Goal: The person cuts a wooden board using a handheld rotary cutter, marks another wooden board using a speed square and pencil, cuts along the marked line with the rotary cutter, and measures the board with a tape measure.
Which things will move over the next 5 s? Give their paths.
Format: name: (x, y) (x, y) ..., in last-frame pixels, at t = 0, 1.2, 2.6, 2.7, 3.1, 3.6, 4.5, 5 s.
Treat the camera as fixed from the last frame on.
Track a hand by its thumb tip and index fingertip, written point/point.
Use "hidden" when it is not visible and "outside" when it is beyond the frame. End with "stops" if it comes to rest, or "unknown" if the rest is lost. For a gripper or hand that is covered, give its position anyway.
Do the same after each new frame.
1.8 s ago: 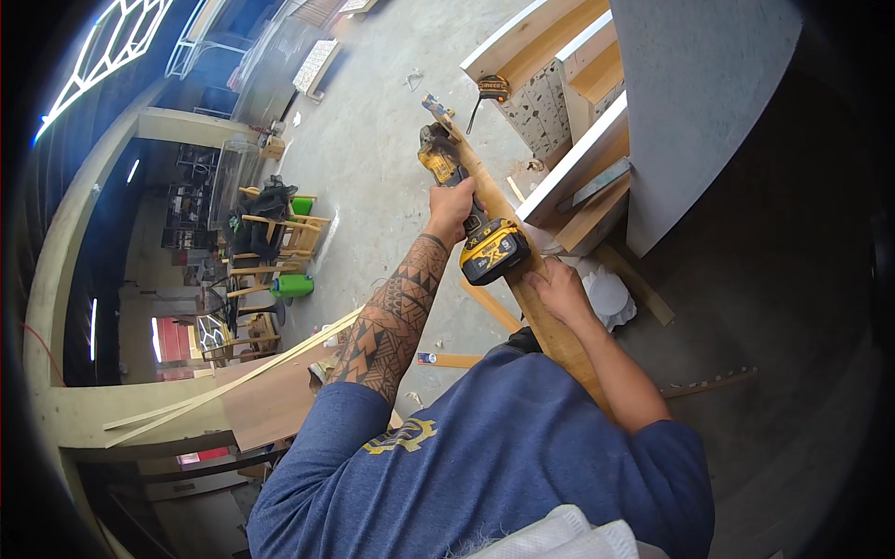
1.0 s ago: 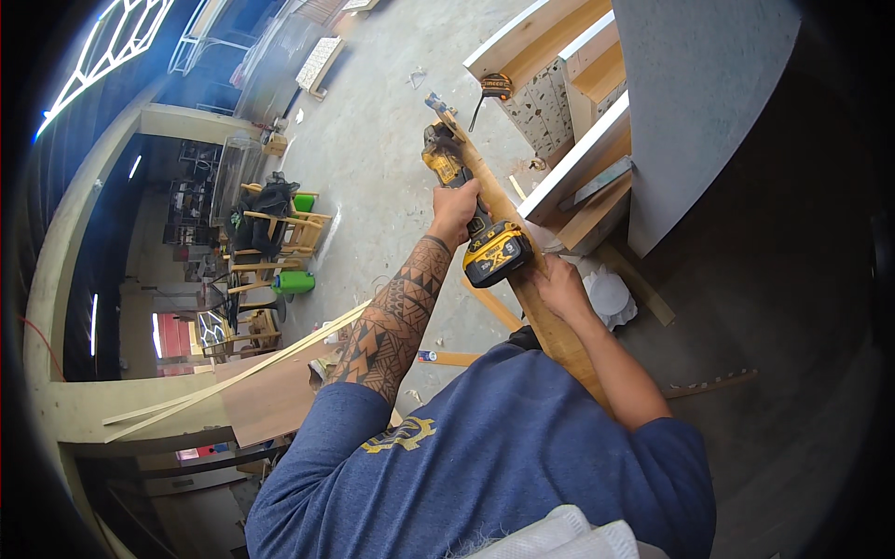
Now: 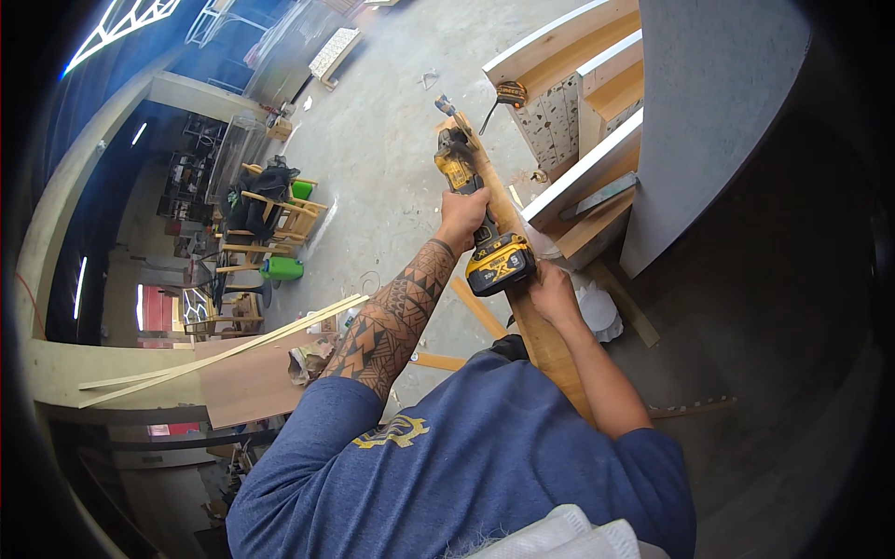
yellow and black cordless angle grinder: (475, 212) (476, 215) (473, 220) (474, 219) (472, 221) (472, 223) (430, 182) (418, 165)
long thin wooden board: (529, 296) (527, 297) (522, 299) (522, 299) (521, 301) (521, 303) (515, 238) (546, 237)
left hand: (489, 192)/(482, 196) (488, 196)/(486, 202) (489, 202)/(485, 208) (489, 203)/(485, 208) (488, 205)/(483, 209) (487, 205)/(485, 211) (447, 188)/(433, 174) (423, 184)/(424, 160)
right hand: (534, 281)/(537, 273) (534, 279)/(532, 271) (533, 279)/(528, 266) (532, 279)/(528, 267) (533, 281)/(526, 266) (528, 279)/(527, 269) (534, 268)/(551, 267) (560, 265)/(581, 267)

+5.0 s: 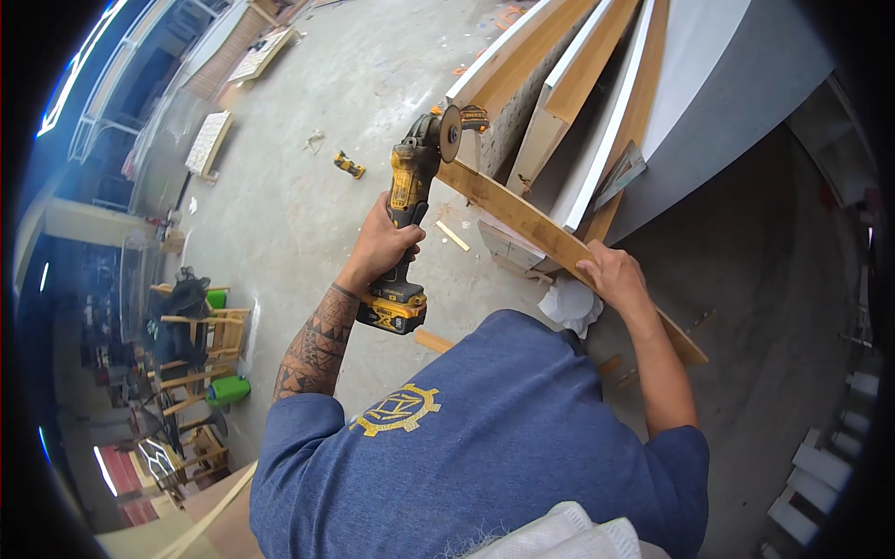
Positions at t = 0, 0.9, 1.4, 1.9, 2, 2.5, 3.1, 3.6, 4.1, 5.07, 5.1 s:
yellow and black cordless angle grinder: (407, 212) (420, 219) (418, 221) (415, 224) (414, 224) (413, 227) (410, 220) (393, 213) (403, 224) (388, 237) (386, 237)
long thin wooden board: (557, 243) (556, 239) (556, 237) (557, 236) (557, 236) (560, 233) (563, 235) (548, 254) (544, 252) (524, 264) (524, 264)
left hand: (422, 231)/(409, 206) (426, 239)/(421, 209) (425, 242)/(419, 212) (422, 244)/(417, 213) (422, 244)/(417, 213) (423, 244)/(416, 217) (424, 240)/(414, 215) (407, 230)/(402, 215) (418, 241)/(411, 222) (401, 250)/(396, 233) (400, 249)/(394, 233)
right hand: (580, 262)/(598, 256) (587, 260)/(607, 259) (590, 259)/(607, 257) (590, 257)/(607, 255) (591, 256)/(607, 253) (593, 255)/(607, 252) (593, 255)/(609, 251) (584, 271)/(606, 268) (574, 270)/(598, 263) (549, 268)/(565, 252) (545, 269)/(562, 254)

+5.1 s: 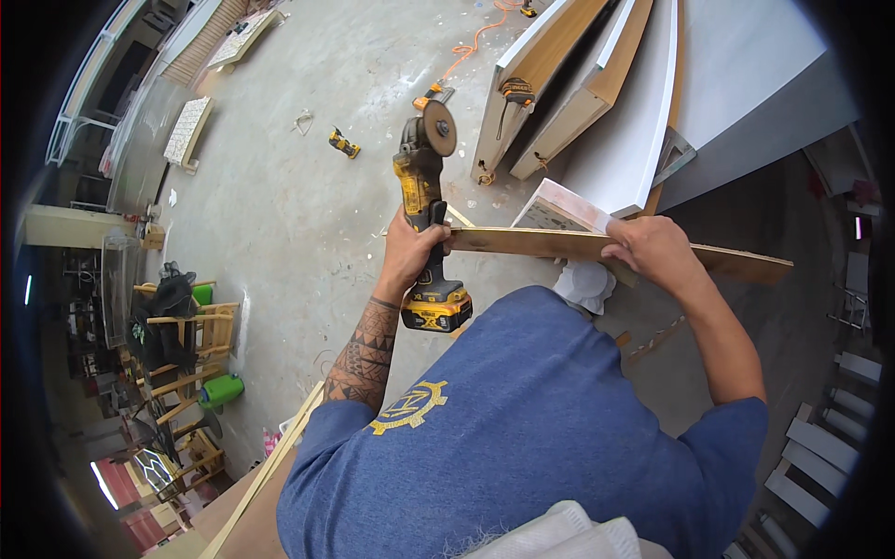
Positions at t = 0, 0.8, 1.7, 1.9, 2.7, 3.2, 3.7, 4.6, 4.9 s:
yellow and black cordless angle grinder: (427, 215) (384, 239) (415, 146) (470, 82) (549, 15) (570, 8) (586, 25) outside (401, 144)
long thin wooden board: (587, 246) (585, 243) (658, 295) (664, 299) (666, 294) (661, 301) (661, 302) (659, 287) (654, 284)
left hand: (445, 229)/(435, 211) (404, 251)/(398, 239) (453, 158)/(432, 145) (515, 97)/(488, 81) (580, 20)/outside (598, 23)/outside (602, 40)/(588, 5) outside (388, 120)/(352, 117)
right hand: (608, 252)/(624, 237) (632, 253)/(650, 259) (697, 314)/(708, 325) (697, 314)/(707, 324) (696, 296)/(705, 309) (694, 305)/(703, 318) (695, 304)/(704, 318) (697, 288)/(709, 299) (688, 283)/(702, 300)

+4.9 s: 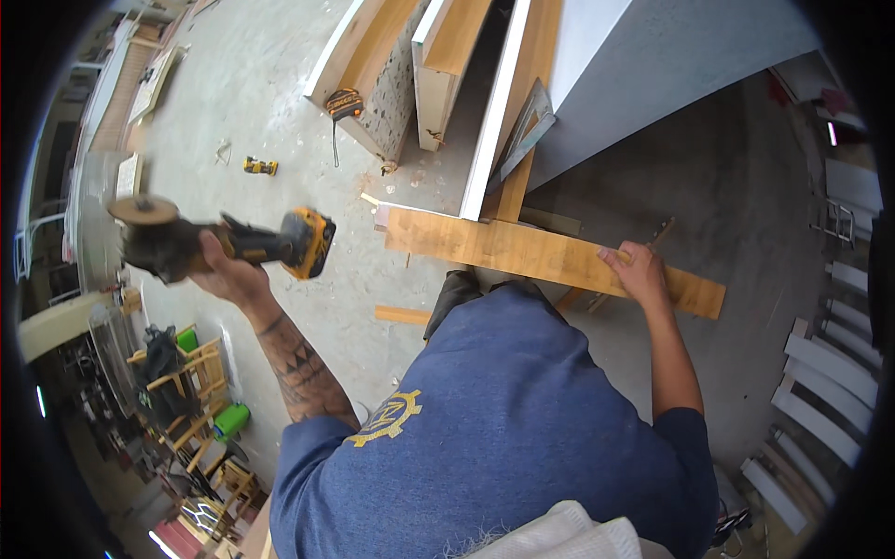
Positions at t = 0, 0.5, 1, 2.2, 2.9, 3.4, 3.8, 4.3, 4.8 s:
yellow and black cordless angle grinder: (227, 243) (333, 309) (387, 285) stops
long thin wooden board: (559, 259) (544, 255) (601, 242) (604, 254) (535, 257) (542, 264) stops
left hand: (205, 234)/(189, 231) (337, 301)/(319, 301) (387, 281)/(370, 291) (405, 292)/(406, 298) (395, 219)/(381, 208) (386, 217)/(374, 217) (381, 219)/(374, 216) (385, 217)/(374, 214) (383, 215)/(373, 206)
right hand: (599, 252)/(625, 264) (593, 253)/(614, 265) (656, 265)/(668, 285) (654, 252)/(669, 280) (594, 244)/(618, 263) (582, 249)/(606, 267) (579, 249)/(603, 265) (573, 257)/(604, 265) (571, 257)/(603, 266)

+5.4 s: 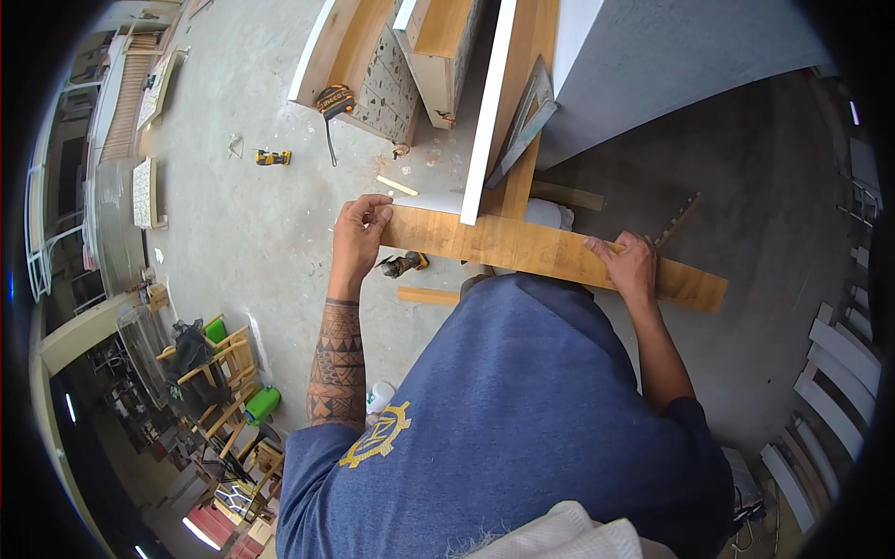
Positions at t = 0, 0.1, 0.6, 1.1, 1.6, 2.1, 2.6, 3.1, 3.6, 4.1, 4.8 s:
long thin wooden board: (554, 253) (553, 253) (552, 252) (557, 252) (555, 248) (543, 244) (429, 218) (535, 258) (549, 259) (544, 265) (438, 226)
left hand: (389, 209)/(387, 200) (389, 209)/(388, 201) (387, 206)/(386, 201) (392, 204)/(390, 198) (394, 199)/(394, 194) (387, 192)/(396, 182) (438, 335)/(436, 328) (449, 325)/(457, 318) (496, 324)/(497, 320) (495, 351)/(495, 345) (377, 301)/(375, 294)
right hand: (585, 244)/(621, 257) (585, 244)/(620, 256) (554, 237)/(576, 217) (512, 235)/(531, 220) (443, 271)/(441, 230) (463, 243)/(453, 221) (465, 236)/(469, 223) (463, 229)/(463, 213) (464, 232)/(455, 216) (473, 239)/(461, 224) (476, 250)/(458, 231)

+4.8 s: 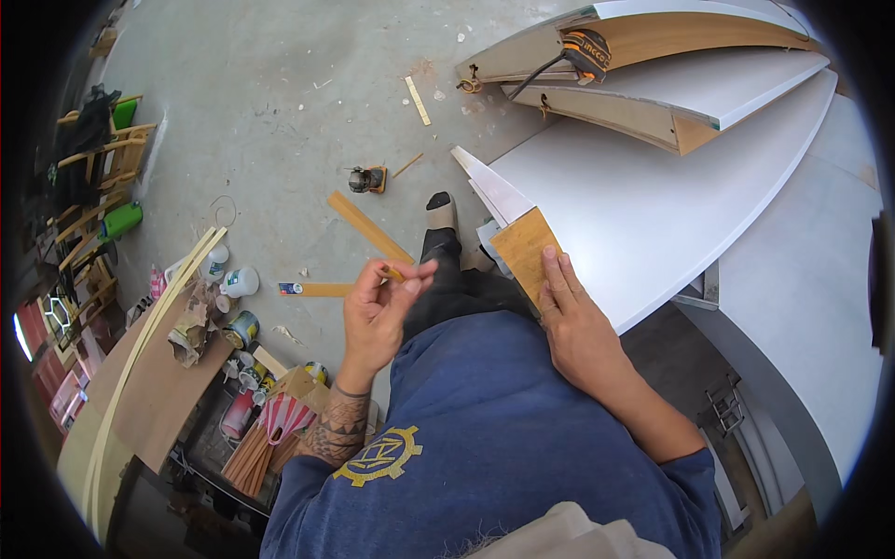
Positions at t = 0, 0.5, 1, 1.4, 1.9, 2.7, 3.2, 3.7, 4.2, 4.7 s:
long thin wooden board: (531, 256) (528, 257) (524, 255) (523, 252) (523, 255) (582, 340) (576, 338) (584, 331) (587, 334) (578, 327)
short yellow pencil: (392, 275) (472, 271) (475, 266) (473, 263) (472, 263) (448, 275) (566, 267) hidden hidden hidden
left hand: (415, 284)/(416, 273) (489, 262)/(484, 250) (493, 258)/(487, 247) (492, 255)/(486, 244) (491, 258)/(488, 246) (481, 257)/(489, 233) (567, 269)/(572, 259) (535, 194)/(543, 186) (528, 189)/(535, 185) (521, 171)/(526, 169)
right hand: (556, 316)/(549, 281) (550, 315)/(545, 279) (547, 315)/(544, 280) (546, 314)/(544, 280) (545, 314)/(545, 284) (502, 302)/(506, 291) (487, 259)/(506, 231) (478, 241)/(522, 215) (560, 340)/(607, 336) (567, 365)/(605, 343)

